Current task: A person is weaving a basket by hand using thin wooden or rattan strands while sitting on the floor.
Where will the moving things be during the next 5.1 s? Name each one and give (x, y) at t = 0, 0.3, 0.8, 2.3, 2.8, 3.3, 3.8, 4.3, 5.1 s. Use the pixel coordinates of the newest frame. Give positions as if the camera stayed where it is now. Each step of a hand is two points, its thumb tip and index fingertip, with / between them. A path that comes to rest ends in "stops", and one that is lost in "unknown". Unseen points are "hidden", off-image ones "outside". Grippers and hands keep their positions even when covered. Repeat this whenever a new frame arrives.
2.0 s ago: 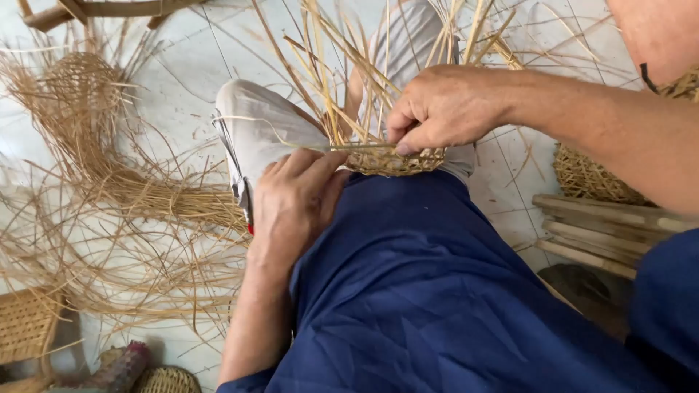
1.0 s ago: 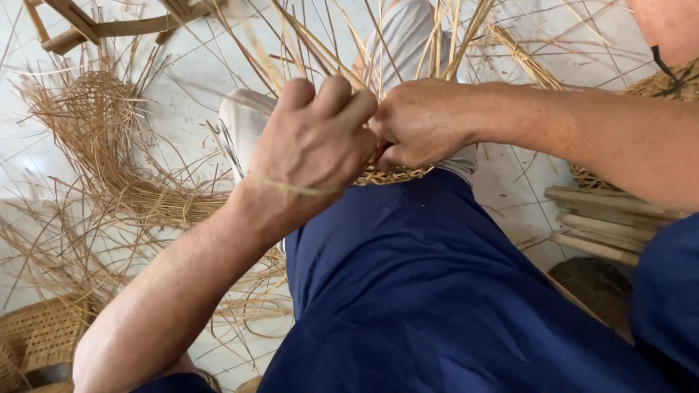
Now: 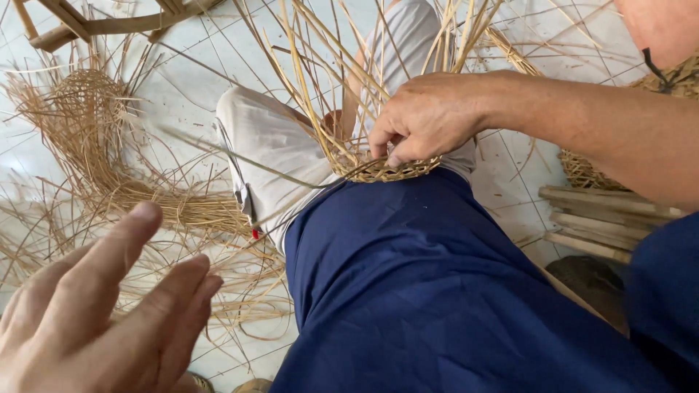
left hand: (210, 270)/(196, 269) (292, 382)/(281, 351) (355, 164)/(361, 127) (200, 164)/(231, 156) unknown
right hand: (394, 165)/(382, 162) (395, 163)/(383, 164) (398, 169)/(389, 172) (400, 168)/(392, 170) (404, 168)/(395, 167) (398, 167)/(394, 167) (399, 170)/(393, 172) (394, 168)/(381, 169) (392, 161)/(390, 166)

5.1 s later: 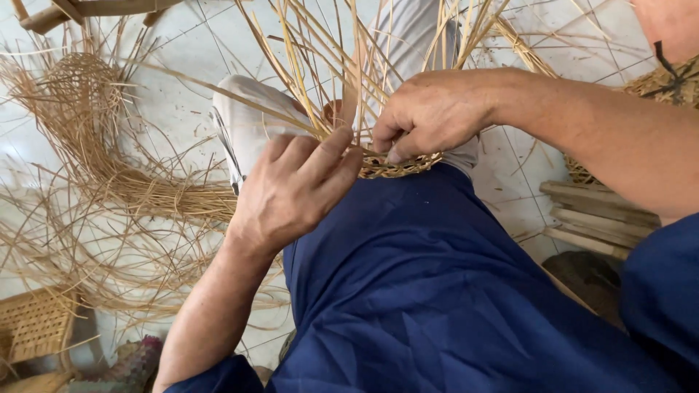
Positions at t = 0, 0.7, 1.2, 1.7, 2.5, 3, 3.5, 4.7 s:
left hand: (341, 161)/(356, 152) (317, 130)/(333, 112) (329, 194)/(351, 184) outside/(28, 107) (378, 143)/(369, 114) (373, 127)/(359, 139) (375, 138)/(376, 139) (382, 141)/(376, 151)
right hand: (391, 161)/(389, 164) (390, 162)/(384, 162) (389, 167)/(385, 165) (396, 161)/(391, 162) (397, 158)/(402, 154) (402, 154)/(413, 152) (402, 157)/(389, 142) (403, 144)/(391, 146)

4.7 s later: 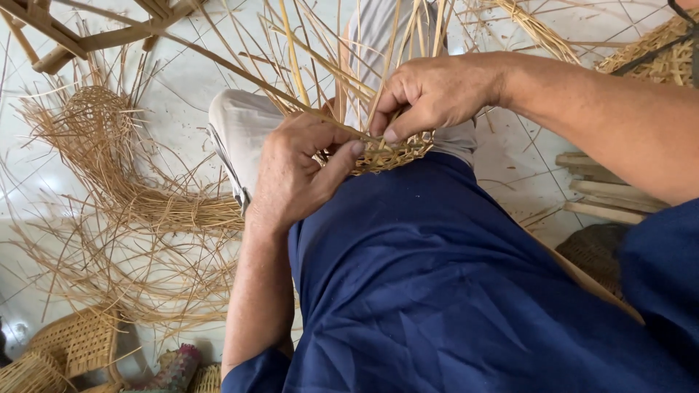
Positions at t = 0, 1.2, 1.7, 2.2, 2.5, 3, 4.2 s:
left hand: (360, 142)/(356, 152) (360, 140)/(349, 110) (358, 159)/(368, 135) (373, 153)/(378, 126) (371, 149)/(376, 123) (374, 155)/(378, 133) (358, 156)/(344, 120)
right hand: (388, 140)/(379, 143) (370, 128)/(390, 146) (389, 154)/(389, 156) (395, 151)/(398, 145) (403, 143)/(389, 106) (401, 114)/(391, 125) (389, 139)/(385, 147)

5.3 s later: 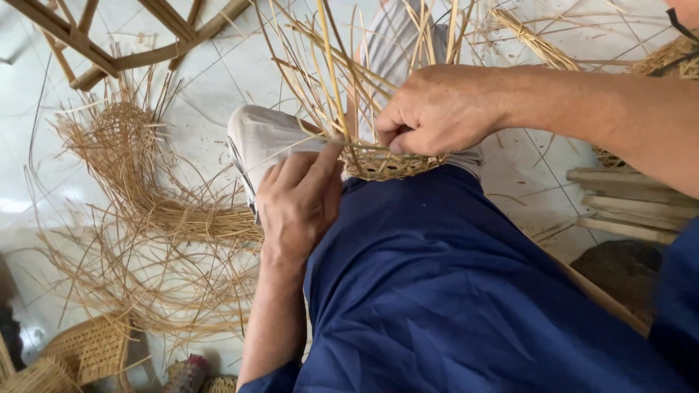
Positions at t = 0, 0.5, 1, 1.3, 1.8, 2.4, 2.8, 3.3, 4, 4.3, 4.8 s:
small unfinished woven basket with long strands: (391, 159) (385, 168) (395, 159) (387, 162) (378, 157) (384, 151) (383, 156) (385, 160) (379, 167) (385, 164) (387, 162)
left hand: (337, 161)/(339, 140) (359, 143)/(346, 151) (363, 191)/(331, 179) (229, 151)/(226, 217) (371, 167)/(335, 112) (378, 162)/(354, 129) (357, 143)/(352, 141) (360, 149)/(355, 146) (369, 157)/(363, 150) (377, 161)/(377, 150) (376, 155)/(366, 149)
right hand: (398, 148)/(396, 160) (387, 157)/(398, 162) (396, 141)/(402, 154) (397, 144)/(390, 160) (395, 138)/(395, 148) (397, 135)/(397, 144) (399, 140)/(404, 149) (391, 148)/(408, 156) (386, 163)/(401, 158) (391, 165)/(386, 161) (389, 161)/(394, 159)

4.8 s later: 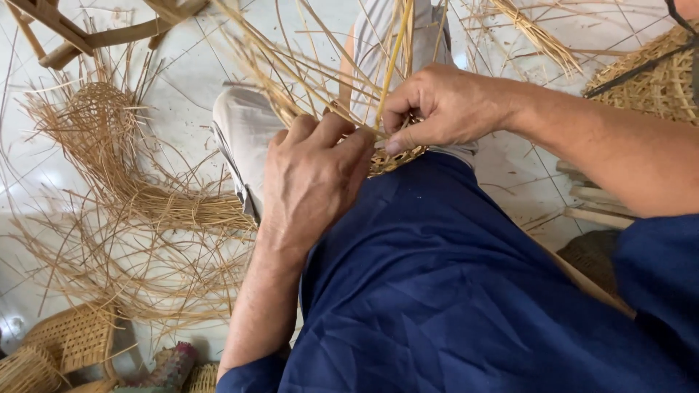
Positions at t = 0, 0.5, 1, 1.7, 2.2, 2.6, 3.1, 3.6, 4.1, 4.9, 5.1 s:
small unfinished woven basket with long strands: (386, 154) (386, 150) (388, 145) (387, 138) (382, 145) (383, 137) (387, 137) (386, 141) (390, 145) stops
left hand: (375, 146)/(365, 139) (369, 142)/(369, 146) (368, 139)/(371, 141) (364, 130)/(366, 134) (367, 131)/(365, 138) (361, 133)/(362, 134) (371, 144)/(372, 141) (368, 136)/(369, 138) (373, 143)/(366, 144) stops
right hand: (388, 153)/(392, 150) (392, 150)/(397, 147) (392, 137)/(404, 140) (354, 88)/(359, 71) (343, 105)/(343, 95) (384, 75)/(362, 40) outside/(345, 18) (386, 86)/(358, 63) (394, 107)/(373, 121) (403, 107)/(400, 133) (410, 110)/(403, 136)

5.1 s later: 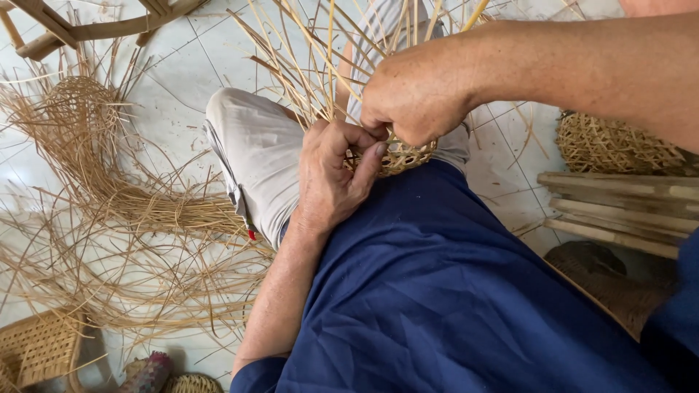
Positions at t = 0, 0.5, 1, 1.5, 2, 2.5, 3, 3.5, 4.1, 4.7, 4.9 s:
small unfinished woven basket with long strands: (394, 151) (387, 148) (381, 145) (383, 149) (387, 143) (380, 142) (379, 155) (378, 157) (377, 154) (392, 157) (392, 154)
left hand: (380, 145)/(369, 148) (375, 139)/(361, 139) (367, 135)/(353, 141) (367, 141)/(359, 133) (382, 159)/(371, 154) (372, 155)/(361, 156) (358, 141)/(349, 125) (337, 188)/(290, 186) (241, 112)/(190, 107) (362, 158)/(369, 139) (390, 168)/(377, 147)
right hand: (413, 114)/(404, 140) (398, 170)/(394, 139) (385, 157)/(395, 140) (383, 140)/(393, 148) (382, 130)/(391, 140) (377, 125)/(396, 133) (374, 149)/(392, 155) (375, 150)/(387, 157) (383, 150)/(384, 163) (401, 153)/(411, 154) (403, 151)/(418, 148)

